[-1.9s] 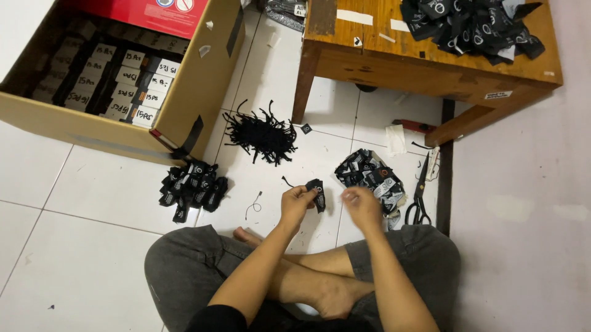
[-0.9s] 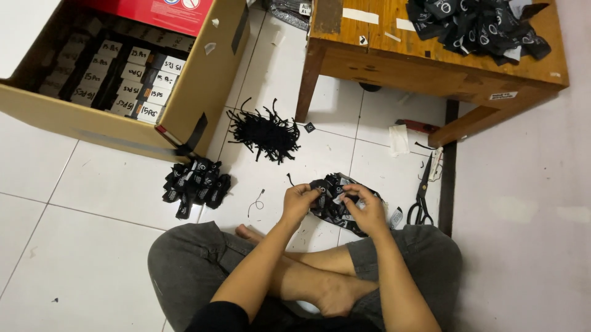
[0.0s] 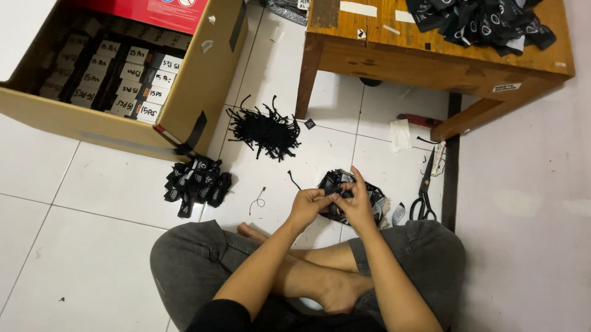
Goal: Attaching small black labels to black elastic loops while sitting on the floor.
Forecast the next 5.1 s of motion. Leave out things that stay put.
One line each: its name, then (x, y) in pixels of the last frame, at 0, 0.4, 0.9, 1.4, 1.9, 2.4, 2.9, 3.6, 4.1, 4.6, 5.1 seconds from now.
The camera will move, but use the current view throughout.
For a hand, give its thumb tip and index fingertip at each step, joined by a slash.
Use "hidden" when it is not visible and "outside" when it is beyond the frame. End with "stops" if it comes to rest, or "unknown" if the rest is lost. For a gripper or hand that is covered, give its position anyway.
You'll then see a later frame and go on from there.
small stack of black labels: (332, 191) (333, 190) (331, 192) (324, 187) (328, 183) (298, 174) (302, 177) (323, 190) (325, 192) (328, 192) (318, 185)
black elastic cord: (294, 180) (294, 180) (292, 179) (292, 178) (291, 177) (305, 200) (303, 203) (291, 179) stops
left hand: (332, 199)/(331, 196) (330, 199)/(330, 196) (328, 196)/(328, 197) (320, 187)/(320, 188) (327, 190)/(323, 187) (297, 173)/(294, 171) (304, 176)/(302, 174) (325, 195)/(321, 192) (326, 198)/(321, 197) (328, 199)/(324, 196) (317, 184)/(316, 187)
right hand: (335, 194)/(355, 169) (333, 193)/(340, 180) (329, 196)/(340, 184) (327, 203)/(330, 203) (328, 202)/(329, 198) (323, 202)/(328, 191) (351, 194)/(349, 189) (327, 205)/(329, 198) (333, 200)/(334, 197) (334, 192)/(337, 192) (322, 201)/(330, 191)

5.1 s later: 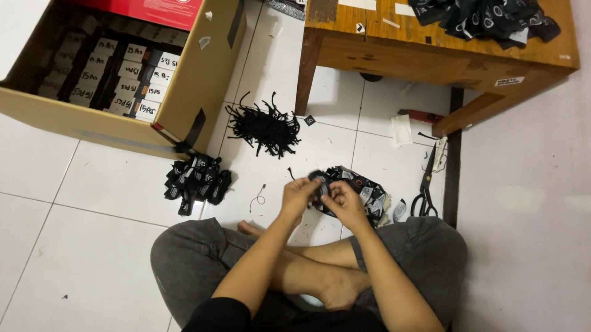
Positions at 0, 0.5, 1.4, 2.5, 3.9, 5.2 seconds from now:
small stack of black labels: (319, 183) (307, 176) (313, 180) (327, 192) (327, 190) (307, 179)
black elastic cord: (292, 174) (307, 201) (290, 174) (293, 177) (293, 178) (292, 171)
left hand: (319, 181)/(317, 184) (305, 173)/(305, 175) (316, 182)/(314, 184) (328, 196)/(326, 195) (327, 194)/(323, 191) (306, 177)/(306, 179)
right hand: (323, 198)/(331, 188) (319, 201)/(325, 193) (369, 197)/(368, 195) (336, 204)/(335, 211) (332, 198)/(331, 189) (348, 196)/(350, 196)

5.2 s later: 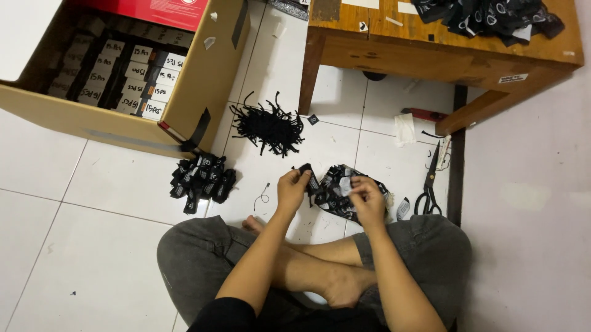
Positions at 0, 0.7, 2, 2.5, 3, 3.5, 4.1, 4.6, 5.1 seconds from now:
small stack of black labels: (309, 177) (329, 185) (320, 190) (297, 204) (320, 213) (323, 219) (325, 214) stops
black elastic cord: (294, 169) (295, 174) (299, 174) (301, 178) stops
left hand: (308, 174)/(308, 176) (323, 187)/(323, 189) (320, 187)/(318, 188) (289, 198)/(300, 197) (308, 190)/(325, 205) (301, 192)/(332, 213) (296, 192)/(334, 209) stops
right hand: (350, 193)/(352, 194) (343, 190)/(341, 184) (322, 201)/(324, 195) (300, 214)/(301, 204) (320, 225)/(325, 217) (326, 219)/(332, 211) (328, 216)/(333, 203) (329, 209)/(322, 207) (329, 211)/(324, 209)

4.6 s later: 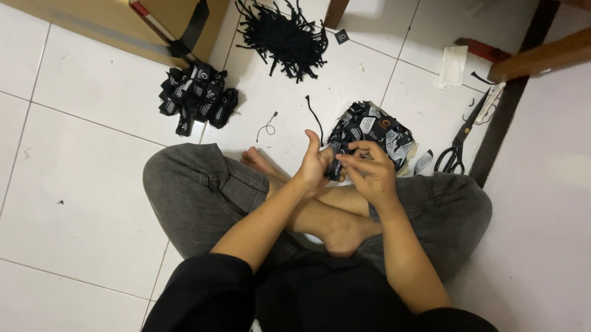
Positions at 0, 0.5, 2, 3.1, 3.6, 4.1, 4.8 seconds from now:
left hand: (300, 129)/(345, 152) (305, 129)/(347, 155) (334, 132)/(352, 153) (333, 143)/(344, 158) (331, 141)/(342, 159) (333, 142)/(342, 159) (343, 145)/(348, 157)

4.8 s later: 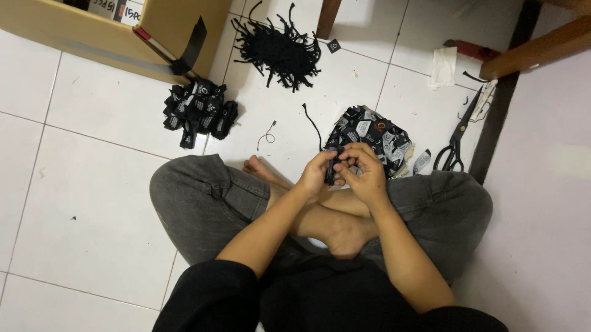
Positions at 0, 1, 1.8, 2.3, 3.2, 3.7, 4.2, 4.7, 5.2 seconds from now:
left hand: (337, 148)/(343, 159) (332, 143)/(345, 159) (328, 141)/(344, 155) (325, 141)/(345, 150) (324, 142)/(345, 149) (326, 140)/(342, 156) (324, 146)/(343, 158) stops
right hand: (334, 165)/(341, 159) (337, 165)/(334, 163) (333, 169)/(338, 163) (340, 165)/(329, 167) (339, 168)/(333, 168) (331, 168)/(335, 168) (333, 167)/(338, 169) (334, 168)/(335, 167) (333, 170)/(332, 168)

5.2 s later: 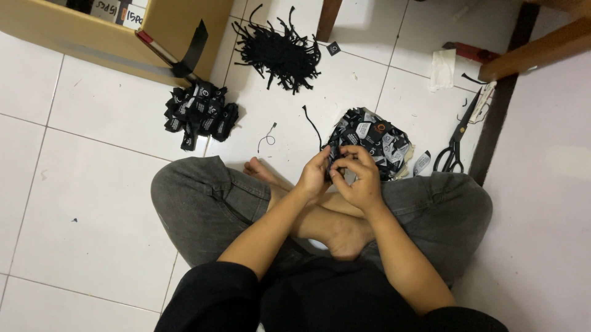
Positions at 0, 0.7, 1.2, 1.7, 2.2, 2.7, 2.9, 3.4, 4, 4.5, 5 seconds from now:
small stack of black labels: (332, 162) (331, 163) (331, 163) (331, 162) (332, 159) (333, 160) (335, 155) (362, 143) (348, 148) (345, 153) (346, 156)
black elastic cord: (313, 125) (314, 126) (313, 126) (312, 126) (313, 125) (313, 124) (315, 123) (319, 124) (321, 118) (318, 113) (312, 113)
left hand: (325, 148)/(345, 154) (326, 144)/(345, 150) (323, 144)/(343, 151) (325, 143)/(344, 149) (322, 144)/(344, 146) (323, 149)/(336, 146) (336, 148)/(341, 141) (361, 142)/(351, 111) (350, 132)/(354, 137) (322, 113)/(354, 140) (315, 123)/(355, 147)
right hand: (333, 171)/(333, 169) (333, 169)/(335, 163) (338, 168)/(328, 167) (339, 168)/(330, 167) (333, 165)/(334, 164) (335, 168)/(336, 154) (342, 164)/(346, 148) (378, 146)/(393, 136) (353, 156)/(362, 143) (349, 158)/(358, 148) (358, 158)/(350, 158)

